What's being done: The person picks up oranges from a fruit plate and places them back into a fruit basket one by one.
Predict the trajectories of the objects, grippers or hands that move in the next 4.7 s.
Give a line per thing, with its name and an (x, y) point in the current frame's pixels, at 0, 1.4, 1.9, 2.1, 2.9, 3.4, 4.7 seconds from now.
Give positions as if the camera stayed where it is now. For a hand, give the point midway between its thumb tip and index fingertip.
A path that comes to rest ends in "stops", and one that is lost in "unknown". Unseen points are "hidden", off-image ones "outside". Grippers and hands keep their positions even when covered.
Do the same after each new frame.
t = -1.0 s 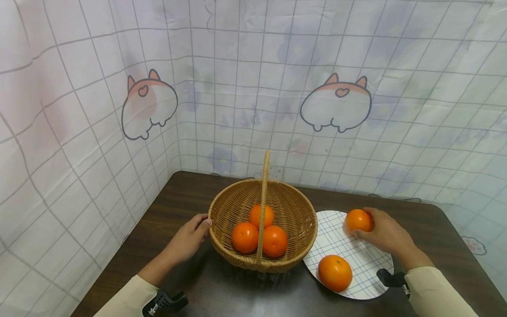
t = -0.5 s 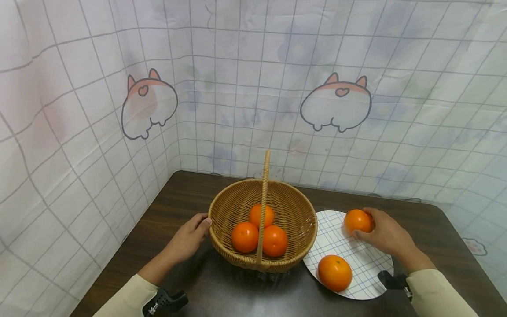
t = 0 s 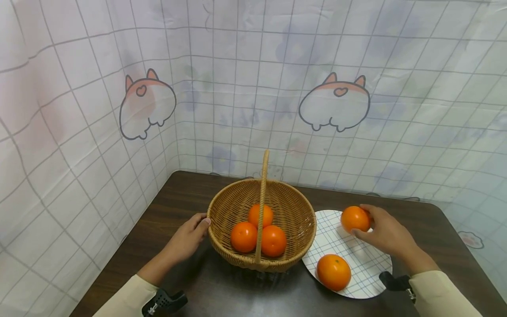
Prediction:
orange: (355, 219) (345, 209) (341, 206) (338, 205) (330, 203) (325, 202) (315, 204)
right hand: (351, 216) (342, 207) (337, 204) (335, 203) (327, 200) (323, 200) (314, 201)

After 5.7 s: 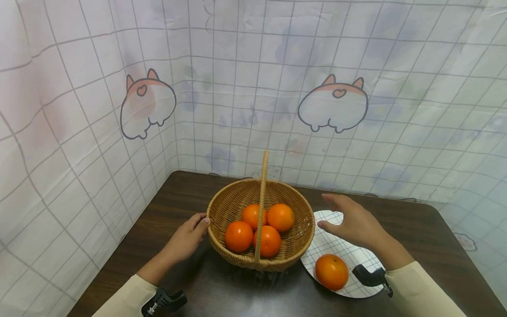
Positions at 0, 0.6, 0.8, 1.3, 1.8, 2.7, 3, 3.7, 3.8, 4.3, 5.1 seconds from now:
orange: (332, 272) (332, 272) (332, 272) (332, 272) (332, 272) (333, 272) (333, 267) (334, 241) (335, 239) (334, 227) (328, 218)
right hand: (318, 208) (322, 220) (324, 225) (326, 234) (325, 246) (324, 262) (324, 258) (327, 235) (328, 233) (327, 221) (322, 213)

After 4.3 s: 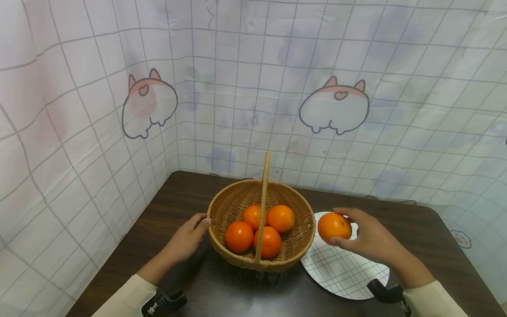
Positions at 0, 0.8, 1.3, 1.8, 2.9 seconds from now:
orange: (334, 229) (329, 220) (324, 218) (320, 217) (294, 233)
right hand: (328, 223) (322, 215) (318, 213) (315, 213) (303, 215)

